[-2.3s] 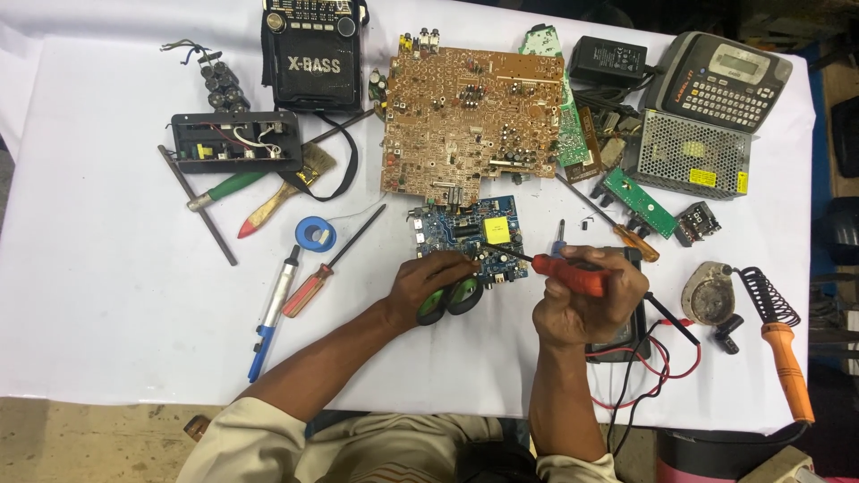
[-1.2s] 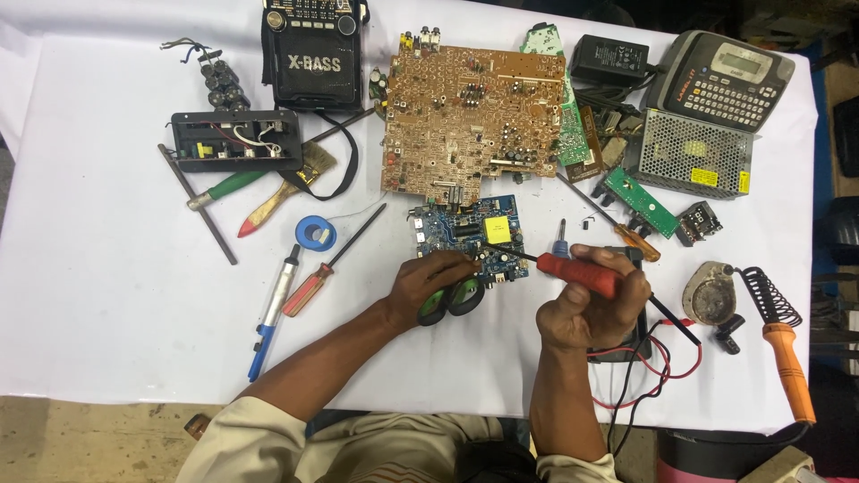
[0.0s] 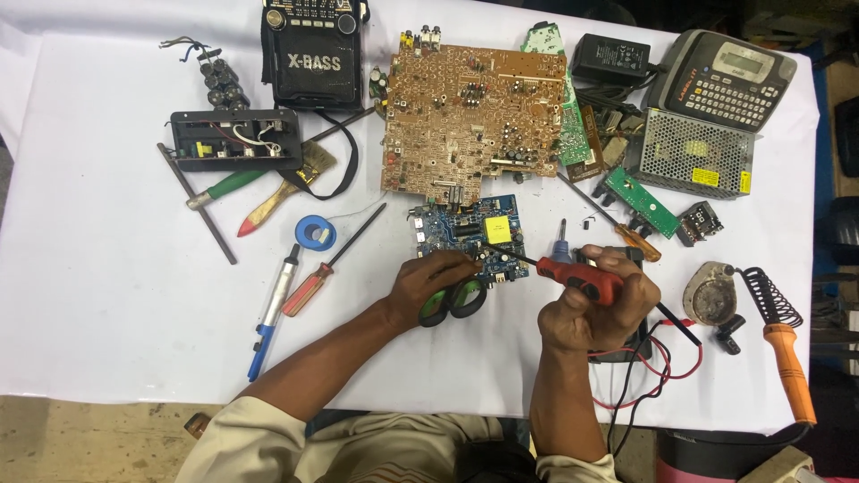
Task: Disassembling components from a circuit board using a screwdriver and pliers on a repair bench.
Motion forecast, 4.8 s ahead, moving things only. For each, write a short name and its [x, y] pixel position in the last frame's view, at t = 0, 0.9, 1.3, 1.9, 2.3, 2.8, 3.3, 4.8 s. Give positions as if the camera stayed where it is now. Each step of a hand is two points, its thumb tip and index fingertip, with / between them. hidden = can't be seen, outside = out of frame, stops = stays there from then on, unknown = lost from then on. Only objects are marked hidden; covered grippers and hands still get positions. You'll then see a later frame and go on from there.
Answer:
red-and-black-handled screwdriver: [560, 271] [559, 267] [561, 263] [556, 257] [573, 257] [576, 261] [578, 256] [596, 271]
right hand: [581, 301]/[646, 279] [575, 294]/[643, 267] [587, 294]/[650, 265] [544, 269]/[643, 257] [579, 263]/[670, 249] [580, 267]/[673, 257] [583, 265]/[671, 256] [611, 286]/[691, 272]

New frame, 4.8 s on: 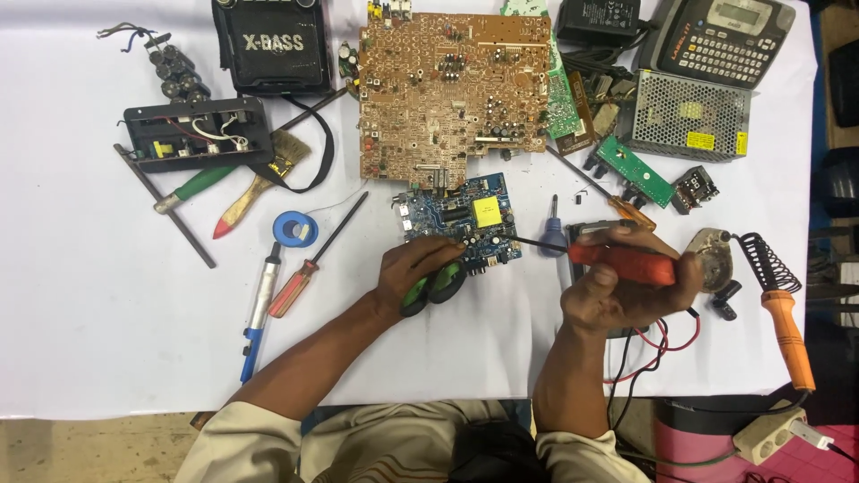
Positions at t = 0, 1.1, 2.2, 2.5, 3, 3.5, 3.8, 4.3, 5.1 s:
red-and-black-handled screwdriver: [592, 256] [587, 255] [519, 215] [516, 209] [522, 204] [510, 215] [515, 209] [508, 206] [521, 204]
green-and-black-handled pliers: [434, 284] [431, 285] [427, 284] [429, 281] [429, 284] [424, 281] [413, 273] [414, 284] [419, 284]
left hand: [452, 267]/[463, 247] [452, 277]/[461, 251] [448, 276]/[460, 250] [449, 275]/[460, 251] [456, 273]/[462, 246] [455, 265]/[460, 242] [439, 254]/[443, 241] [442, 269]/[444, 254] [439, 266]/[446, 253]
right hand: [609, 271]/[693, 254] [593, 264]/[688, 257] [516, 218]/[545, 167] [511, 213]/[537, 167] [518, 207]/[533, 166] [509, 231]/[506, 180] [519, 211]/[517, 164] [502, 215]/[500, 161] [522, 210]/[539, 150]

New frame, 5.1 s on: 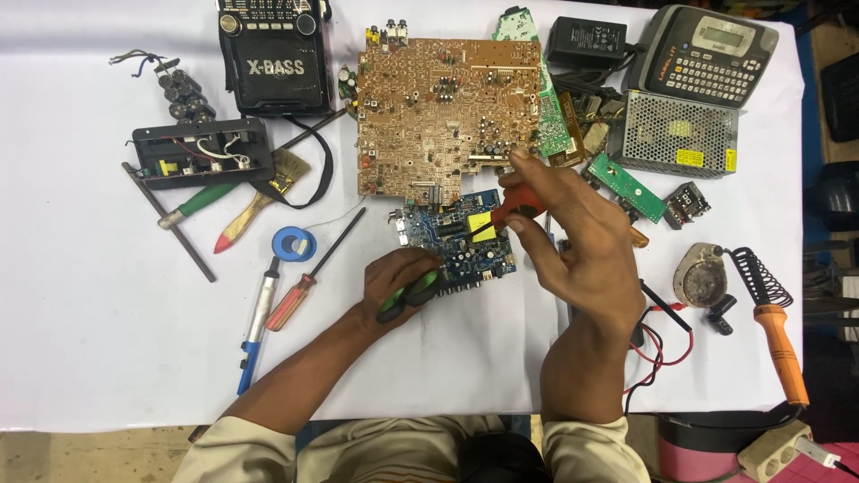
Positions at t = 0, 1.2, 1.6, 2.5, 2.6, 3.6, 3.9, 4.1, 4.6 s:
red-and-black-handled screwdriver: [503, 212] [505, 211] [506, 214] [508, 222] [510, 219] [546, 206] [558, 202] [550, 206] [517, 197]
right hand: [506, 218]/[519, 161] [502, 216]/[525, 158] [502, 222]/[519, 165] [502, 233]/[517, 176] [515, 224]/[521, 173] [548, 204]/[585, 141] [562, 203]/[602, 141] [557, 204]/[593, 143] [514, 197]/[539, 147]

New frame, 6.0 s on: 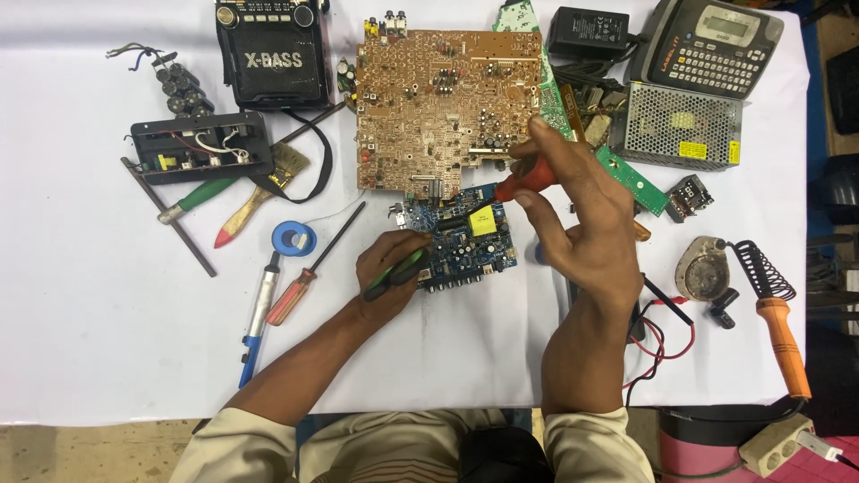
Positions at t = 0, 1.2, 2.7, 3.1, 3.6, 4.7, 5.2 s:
right hand: [514, 188]/[536, 129] [520, 182]/[551, 120] [518, 189]/[529, 133] [523, 188]/[540, 126] [505, 193]/[530, 139] [493, 199]/[514, 149] [507, 192]/[515, 145]

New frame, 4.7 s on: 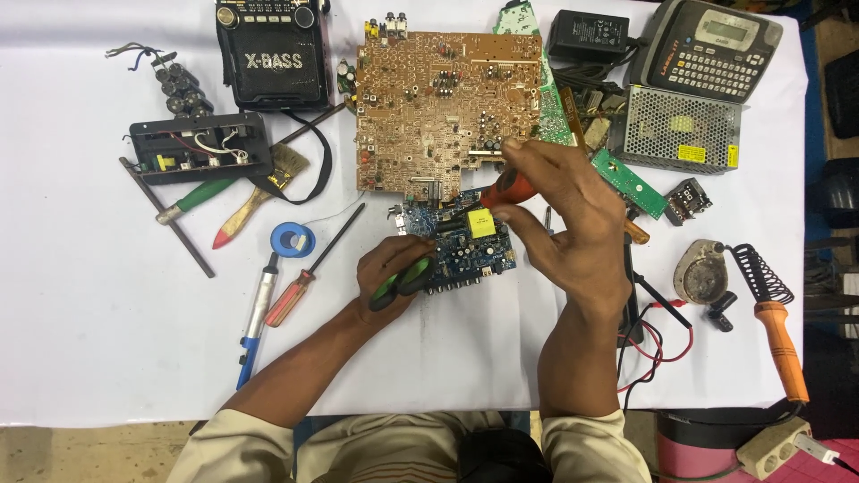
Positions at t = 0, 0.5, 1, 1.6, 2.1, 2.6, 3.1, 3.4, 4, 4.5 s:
red-and-black-handled screwdriver: [498, 195] [497, 194] [498, 195] [498, 197] [501, 191] [498, 195] [499, 193] [500, 197] [500, 193] [514, 201]
right hand: [493, 201]/[515, 152] [507, 194]/[515, 148] [508, 201]/[521, 139] [506, 196]/[520, 146] [503, 202]/[526, 134] [501, 195]/[514, 149] [510, 192]/[524, 139] [507, 196]/[521, 144] [493, 195]/[521, 137] [510, 199]/[552, 150]

